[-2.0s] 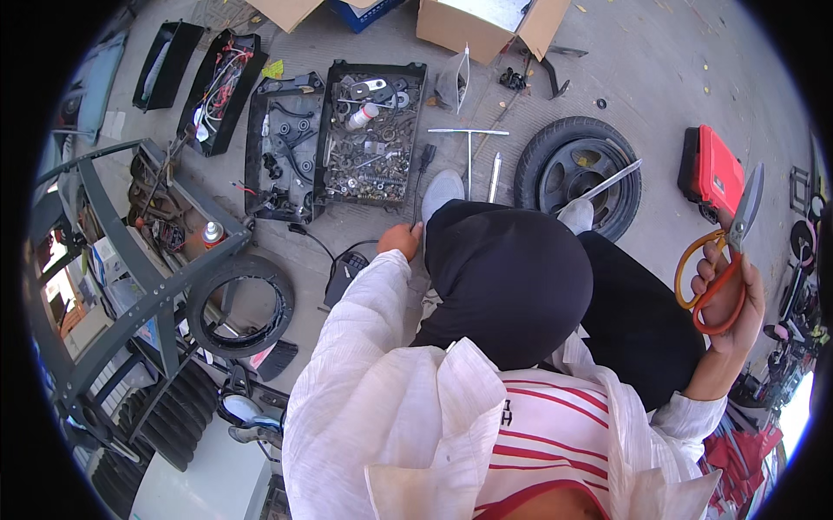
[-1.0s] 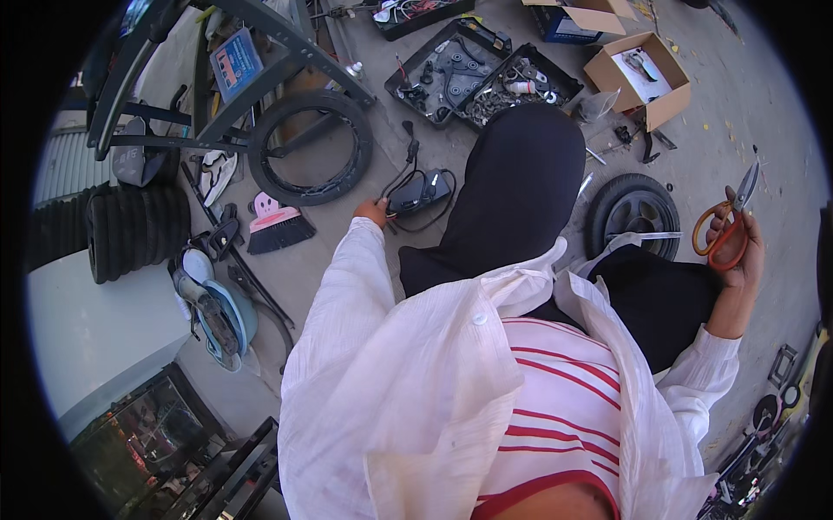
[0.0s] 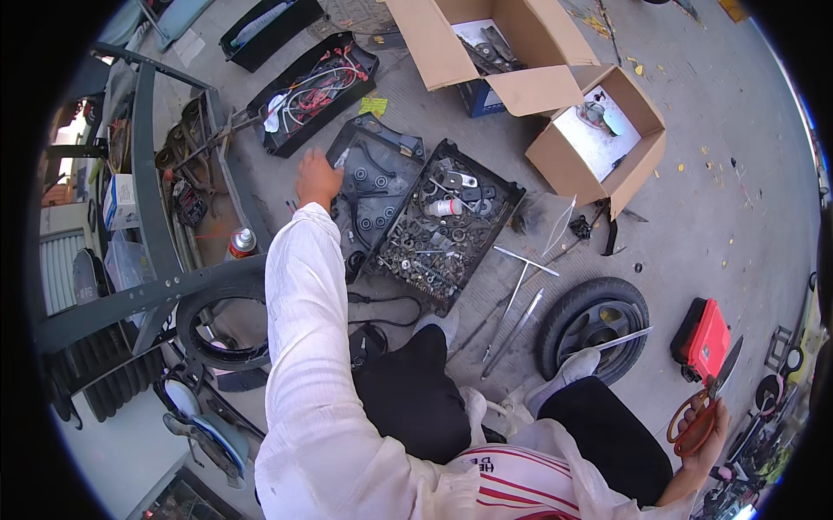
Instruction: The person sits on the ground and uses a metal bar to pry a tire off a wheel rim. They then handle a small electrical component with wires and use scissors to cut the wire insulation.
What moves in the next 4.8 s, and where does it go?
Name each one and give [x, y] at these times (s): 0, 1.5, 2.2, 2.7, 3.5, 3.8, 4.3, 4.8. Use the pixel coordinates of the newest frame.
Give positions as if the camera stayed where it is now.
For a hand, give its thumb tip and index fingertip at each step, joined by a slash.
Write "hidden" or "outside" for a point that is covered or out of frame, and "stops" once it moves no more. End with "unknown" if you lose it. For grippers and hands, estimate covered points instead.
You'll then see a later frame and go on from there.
orange-handled scissors: [704, 403] [696, 405] [698, 397] [689, 406] [683, 412] [686, 400] stops
long black plastic tray: [312, 94] [311, 110] [319, 119] stops
tangle of red, white and black wires: [312, 94] [315, 104] [326, 117] [328, 108] [330, 104] [288, 115] [296, 128] [301, 130]
red wire with clear fuse holder: hidden hidden hidden hidden hidden [264, 87] [262, 117] [263, 138]
left hand: [338, 171]/[315, 150] [327, 157]/[305, 144] [327, 156]/[323, 156] [344, 117]/[332, 123] [328, 119]/[319, 129] [271, 112]/[284, 110] [265, 123]/[249, 122] [266, 130]/[255, 128]
right hand: [722, 398]/[711, 382] [710, 393]/[702, 384] [712, 382]/[703, 376] [706, 389]/[696, 387] [699, 396]/[691, 394] [699, 386]/[693, 376] stops

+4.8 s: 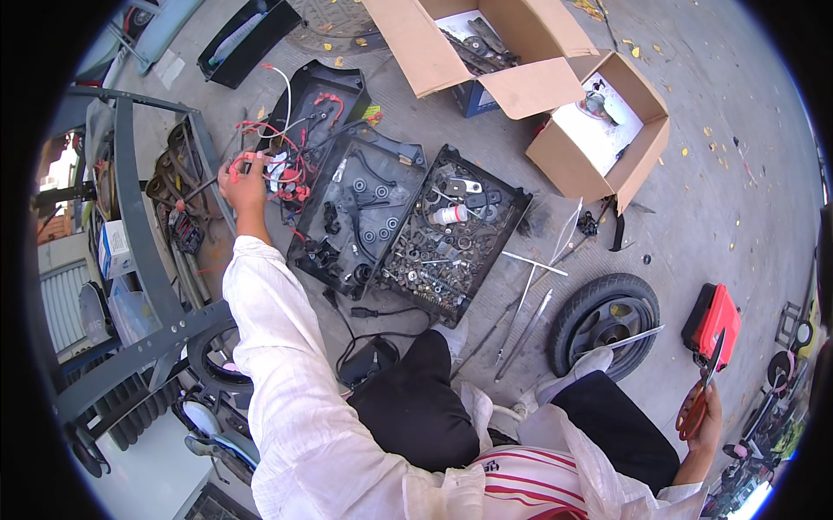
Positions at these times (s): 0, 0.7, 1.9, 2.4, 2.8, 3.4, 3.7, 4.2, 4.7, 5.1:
red wire with clear fuse holder: [247, 164] [274, 252] [329, 212] [326, 212] [332, 215] [287, 250] [289, 216] [283, 203] [271, 145] [295, 137]
left hand: [249, 155]/[238, 154] [261, 239]/[274, 239] [317, 215]/[333, 200] [317, 214]/[331, 201] [331, 217]/[340, 209] [298, 248]/[296, 250] [300, 220]/[292, 219] [288, 213]/[278, 209] [260, 164]/[253, 163] [276, 219]/[263, 208]

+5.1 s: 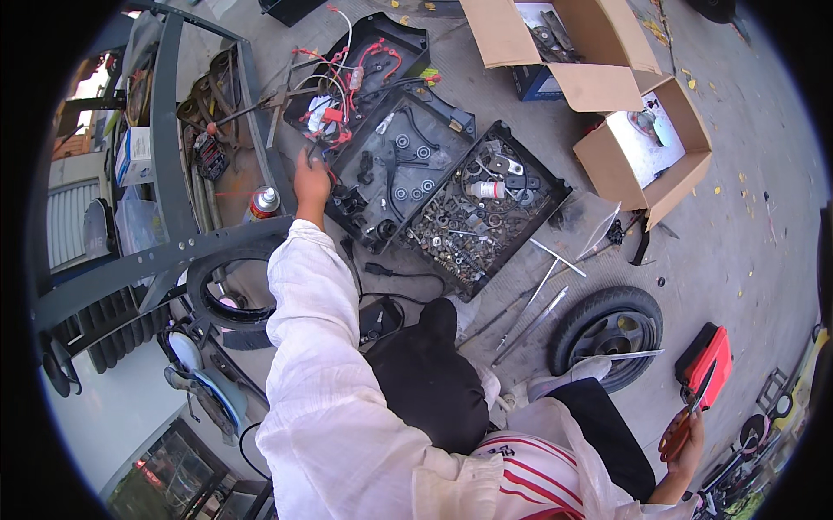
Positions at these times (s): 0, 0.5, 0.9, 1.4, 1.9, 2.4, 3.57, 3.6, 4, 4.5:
short black wire with red tip: [325, 166] [328, 157] [331, 162] [379, 168] stops
left hand: [316, 155]/[305, 143] [332, 161]/[305, 155] [334, 173]/[316, 161] [337, 156]/[336, 146] [331, 149]/[318, 138] [356, 145]/[350, 131] [298, 147]/[296, 143] [299, 148]/[297, 144] [308, 166]/[303, 161] [375, 118]/[369, 105]

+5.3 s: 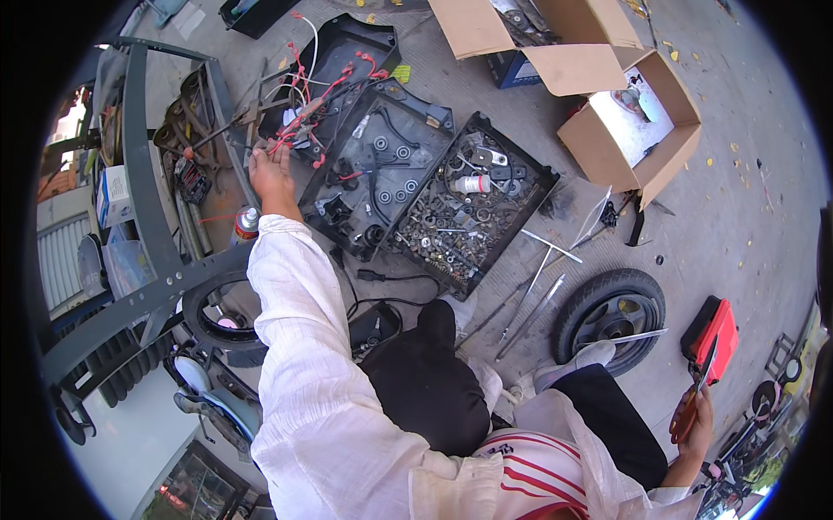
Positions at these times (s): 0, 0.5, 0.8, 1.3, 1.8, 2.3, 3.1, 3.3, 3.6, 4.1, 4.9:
orange-handled scissors: [691, 399] [691, 398] [691, 399] [690, 398] [690, 399] [691, 399] [722, 414] [712, 442] [705, 453] [708, 435] [689, 436]
red wire with clear fuse holder: [284, 140] [288, 139] [288, 133] [297, 125] [326, 133] [342, 131] [697, 332] [724, 454] [716, 464] [718, 447] [724, 453]
left hand: [254, 150]/[260, 143] [274, 141]/[278, 140] [259, 127]/[272, 128] [236, 139]/[254, 126] [250, 144]/[276, 126] [267, 136]/[287, 126] [697, 129]/[727, 178] [806, 281]/[800, 316] [807, 347]/[797, 360] [798, 349]/[788, 371] [737, 435]/[758, 396]
right hand: [701, 393]/[699, 377] [701, 390]/[698, 377] [701, 391]/[697, 380] [699, 392]/[697, 373] [699, 394]/[697, 375] [700, 392]/[697, 374] [708, 423]/[723, 379] [699, 452]/[725, 417] [684, 473]/[711, 442] [690, 450]/[713, 425] [689, 439]/[695, 423]

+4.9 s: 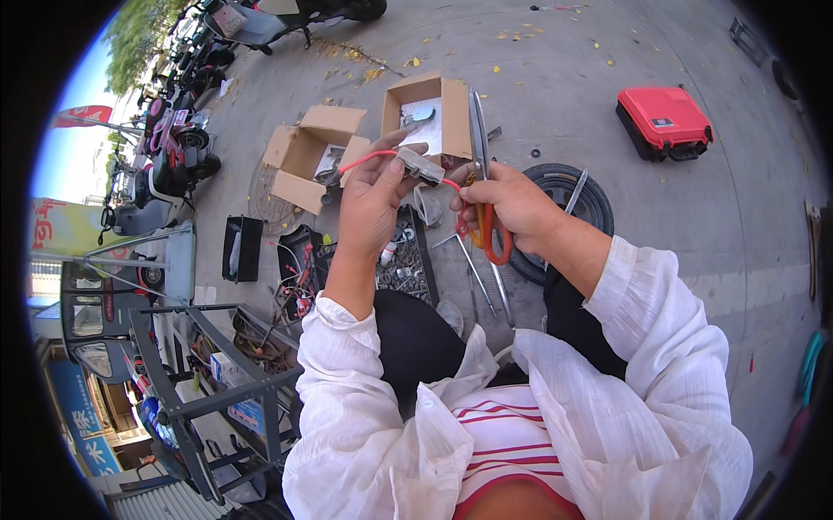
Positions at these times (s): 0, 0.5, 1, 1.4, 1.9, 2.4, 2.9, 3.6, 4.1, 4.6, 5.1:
orange-handled scissors: [484, 188] [481, 191] [482, 180] [482, 178] [485, 175] [484, 177] [489, 176] [604, 176] [653, 142] [653, 142] [640, 141]
red wire with clear fuse holder: [419, 165] [405, 163] [409, 162] [406, 160] [409, 159] [408, 161] [415, 163] [309, 297] [314, 327] [303, 311] [307, 310]
left hand: [397, 159]/[402, 134] [381, 155]/[385, 139] [386, 159]/[385, 139] [380, 159]/[383, 138] [382, 158]/[385, 139] [379, 160]/[384, 140] [385, 159]/[394, 137] [295, 290]/[300, 289] [327, 322]/[318, 325] [314, 306]/[306, 307] [323, 313]/[315, 313]
right hand: [466, 191]/[455, 185] [462, 194]/[451, 185] [465, 191]/[455, 175] [464, 188]/[454, 171] [465, 189]/[456, 171] [464, 190]/[454, 173] [468, 190]/[459, 174] [591, 163]/[575, 146] [644, 125]/[639, 120] [642, 130]/[640, 126] [626, 128]/[625, 125]

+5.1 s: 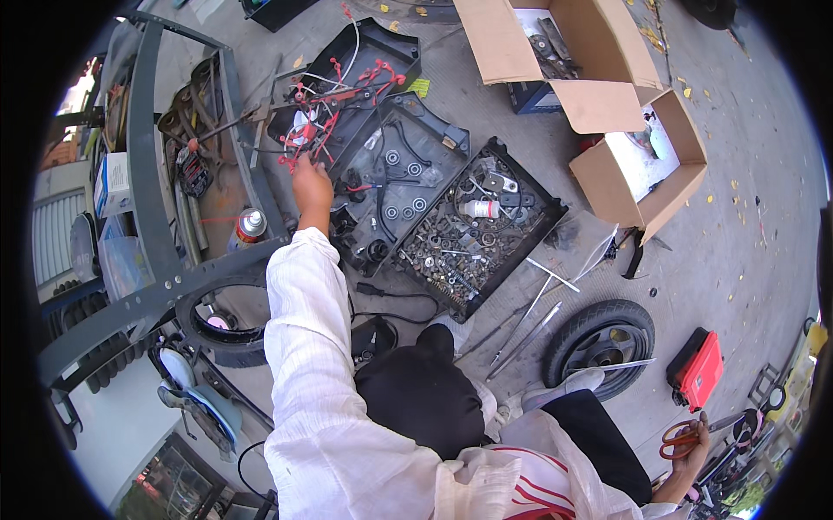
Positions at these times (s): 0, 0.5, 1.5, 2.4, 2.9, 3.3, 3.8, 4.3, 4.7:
short black wire with red tip: [366, 186] [366, 186] [366, 186] [376, 204] [387, 159] [385, 158] [370, 145] [363, 147] [336, 134]
left hand: [321, 164]/[310, 154] [318, 160]/[287, 146] [327, 186]/[314, 185] [384, 207]/[376, 208] [398, 158]/[384, 150] [398, 166]/[383, 154] [365, 136]/[372, 137] [366, 147]/[372, 150] [346, 134]/[344, 133]

